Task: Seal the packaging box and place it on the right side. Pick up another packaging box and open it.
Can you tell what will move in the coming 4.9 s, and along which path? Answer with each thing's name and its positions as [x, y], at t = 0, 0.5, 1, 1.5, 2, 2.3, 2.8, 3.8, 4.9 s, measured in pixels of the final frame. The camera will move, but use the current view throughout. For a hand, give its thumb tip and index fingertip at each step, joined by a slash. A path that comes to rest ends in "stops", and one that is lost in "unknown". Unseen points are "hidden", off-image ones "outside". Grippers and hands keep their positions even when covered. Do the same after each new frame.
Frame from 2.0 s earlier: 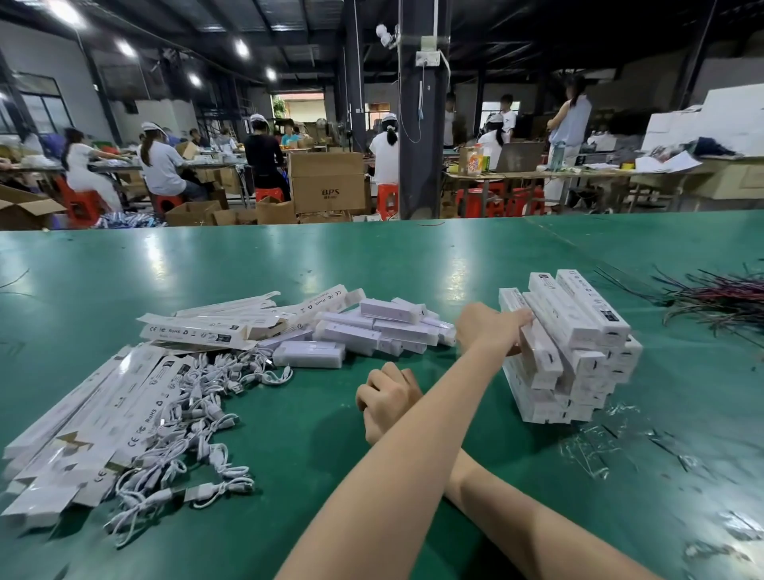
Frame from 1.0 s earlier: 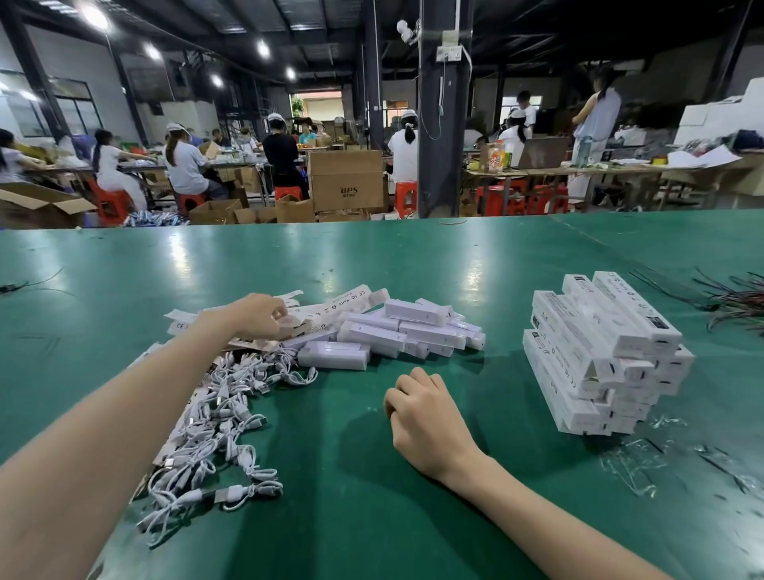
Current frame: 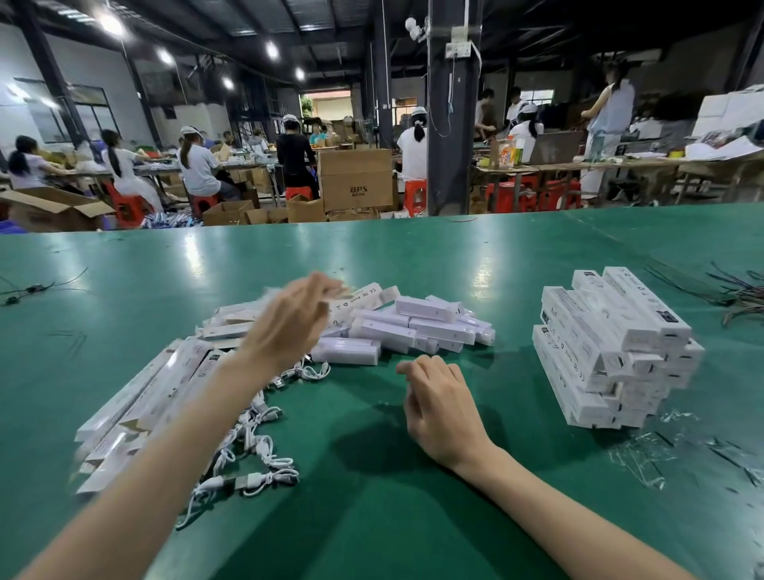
long white printed packaging box: [296, 306] [403, 403] [389, 430] [384, 366] [378, 394] [402, 453] [421, 466] [442, 476] [427, 441]
left hand: [323, 300]/[328, 290] [426, 377]/[401, 376] [413, 384]/[403, 375] [411, 375]/[412, 359] [390, 342]/[346, 288] [396, 351]/[398, 333] [390, 357]/[392, 371] [392, 373]/[399, 375] [382, 376]/[386, 374]
right hand: [418, 401]/[403, 380] [404, 399]/[403, 356] [391, 421]/[369, 391] [397, 390]/[397, 381] [387, 375]/[391, 328] [403, 374]/[394, 325] [400, 377]/[391, 357] [394, 398]/[397, 365] [405, 366]/[396, 364]

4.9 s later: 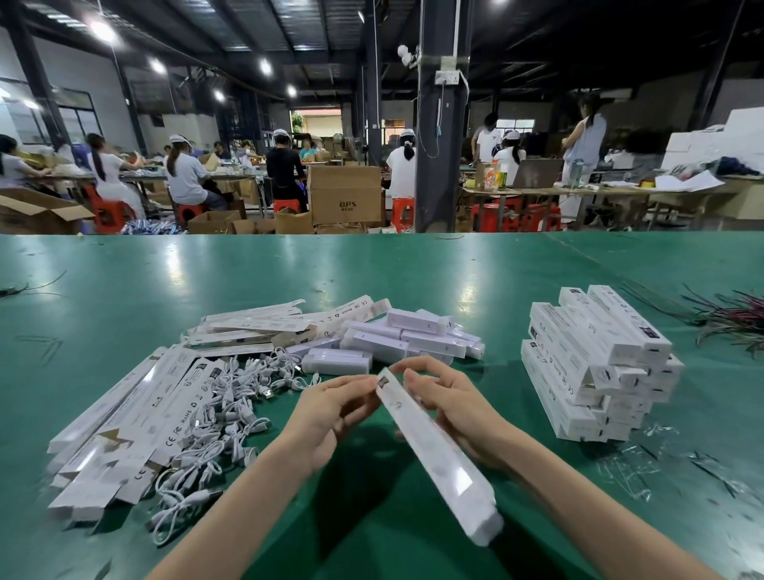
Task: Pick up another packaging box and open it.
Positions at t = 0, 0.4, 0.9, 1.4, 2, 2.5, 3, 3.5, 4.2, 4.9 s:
long white printed packaging box: [433, 446] [443, 472] [460, 482] [391, 380] [393, 396] [403, 386] [409, 382] [433, 377] [451, 399] [450, 400]
pale lavender bar-shaped product: [337, 361] [337, 361] [337, 361] [337, 361] [337, 361] [343, 362] [349, 362] [387, 345] [365, 389] [367, 398]
left hand: [375, 388]/[380, 385] [368, 418]/[374, 387] [399, 459]/[427, 434] [392, 402]/[372, 388] [305, 382]/[310, 372] [335, 363]/[331, 342] [344, 367]/[342, 346] [386, 362]/[382, 343] [353, 417]/[360, 390] [351, 425]/[365, 392]
right hand: [400, 376]/[390, 375] [407, 415]/[380, 395] [444, 387]/[431, 382] [377, 410]/[375, 376] [391, 400]/[392, 361] [400, 394]/[404, 361] [406, 393]/[410, 359] [415, 384]/[419, 344] [421, 407]/[408, 369] [411, 407]/[398, 382]

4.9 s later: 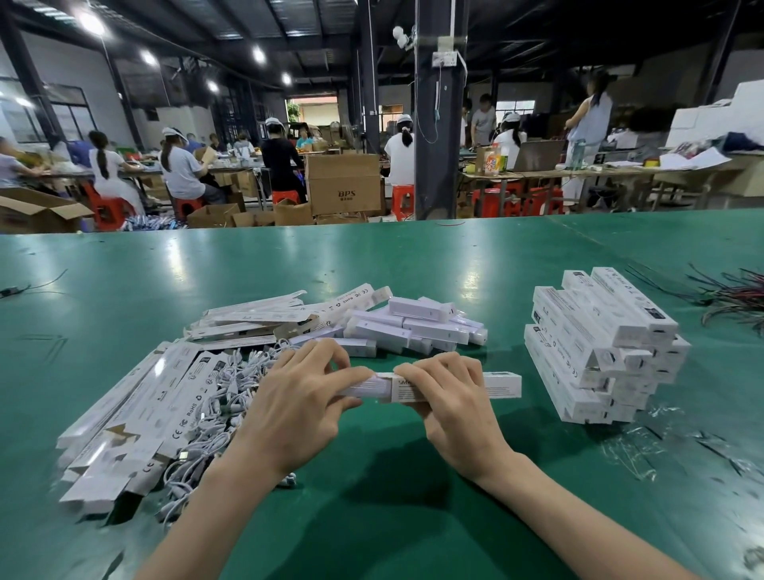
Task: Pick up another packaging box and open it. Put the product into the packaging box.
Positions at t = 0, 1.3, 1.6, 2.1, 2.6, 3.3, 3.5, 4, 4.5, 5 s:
long white printed packaging box: [454, 386] [443, 391] [442, 389] [448, 390] [450, 388] [460, 382] [458, 380] [441, 396] [438, 352] [418, 384]
left hand: [355, 414]/[367, 380] [390, 377]/[381, 380] [394, 392]/[385, 383] [391, 401]/[389, 383] [401, 407]/[392, 388] [394, 418]/[393, 408] [391, 423]/[389, 417] [378, 377]/[379, 372] [372, 373]/[366, 331] [385, 377]/[380, 345]
right hand: [415, 394]/[401, 370] [407, 390]/[398, 363] [408, 390]/[395, 370] [426, 411]/[400, 374] [418, 403]/[401, 377] [439, 410]/[405, 400] [426, 412]/[406, 413] [427, 417]/[387, 368] [418, 362]/[433, 324] [398, 386]/[389, 352]

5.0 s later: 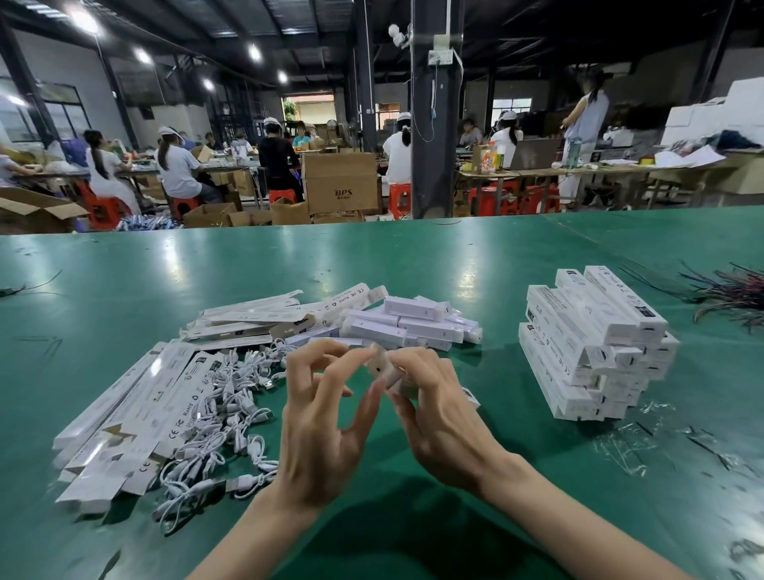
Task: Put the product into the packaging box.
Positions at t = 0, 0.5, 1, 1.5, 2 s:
left hand: [379, 376]/[374, 345] [380, 376]/[373, 348] [381, 378]/[378, 357] [372, 378]/[375, 363] [376, 375]/[375, 363]
right hand: [392, 385]/[382, 352] [387, 393]/[392, 349] [394, 395]/[386, 356] [380, 395]/[393, 369] [390, 369]/[382, 363]

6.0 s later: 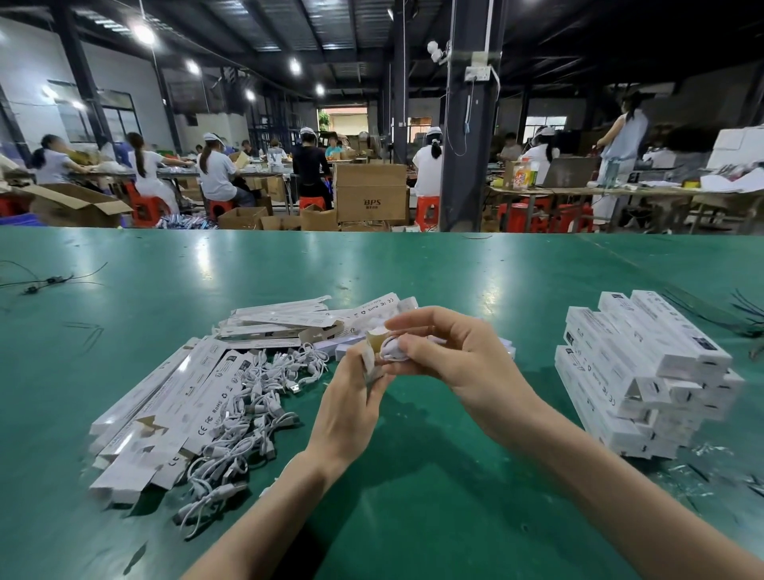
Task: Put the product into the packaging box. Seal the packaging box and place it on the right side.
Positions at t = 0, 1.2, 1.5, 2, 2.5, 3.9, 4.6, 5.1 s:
long white printed packaging box: [372, 361] [386, 361] [387, 364] [384, 361] [386, 355] [382, 369] [380, 371] [389, 369]
left hand: [381, 372]/[372, 355] [391, 377]/[382, 360] [393, 378]/[387, 352] [387, 382]/[384, 364] [395, 376]/[382, 362] [399, 385]/[386, 357] [401, 385]/[384, 351] [407, 385]/[387, 361]
right hand: [397, 341]/[386, 331] [411, 352]/[396, 347] [401, 369]/[388, 352] [403, 366]/[393, 357] [406, 346]/[405, 338] [395, 365]/[388, 355] [394, 366]/[384, 353] [400, 355]/[394, 346]

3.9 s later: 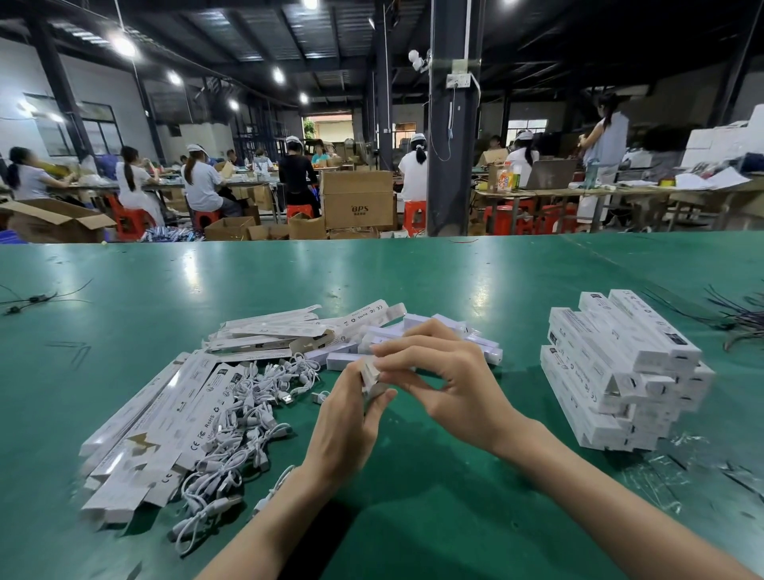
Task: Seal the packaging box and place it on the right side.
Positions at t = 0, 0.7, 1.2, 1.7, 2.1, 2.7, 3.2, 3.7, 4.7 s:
long white printed packaging box: [371, 377] [369, 379] [378, 377] [377, 379] [389, 382] [580, 295] [629, 322] [635, 319] [635, 319]
left hand: [389, 392]/[376, 364] [392, 391]/[374, 359] [397, 391]/[377, 368] [393, 393]/[377, 364] [405, 389]/[382, 347] [428, 409]/[424, 365] [424, 406]/[427, 370] [373, 405]/[382, 388] [296, 307]/[305, 299]
right hand: [384, 372]/[377, 363] [383, 374]/[373, 361] [388, 363]/[383, 354] [393, 362]/[380, 359] [380, 369]/[370, 335] [566, 256]/[546, 231] [613, 293]/[596, 301] [465, 323]/[455, 324] [427, 398]/[417, 394]

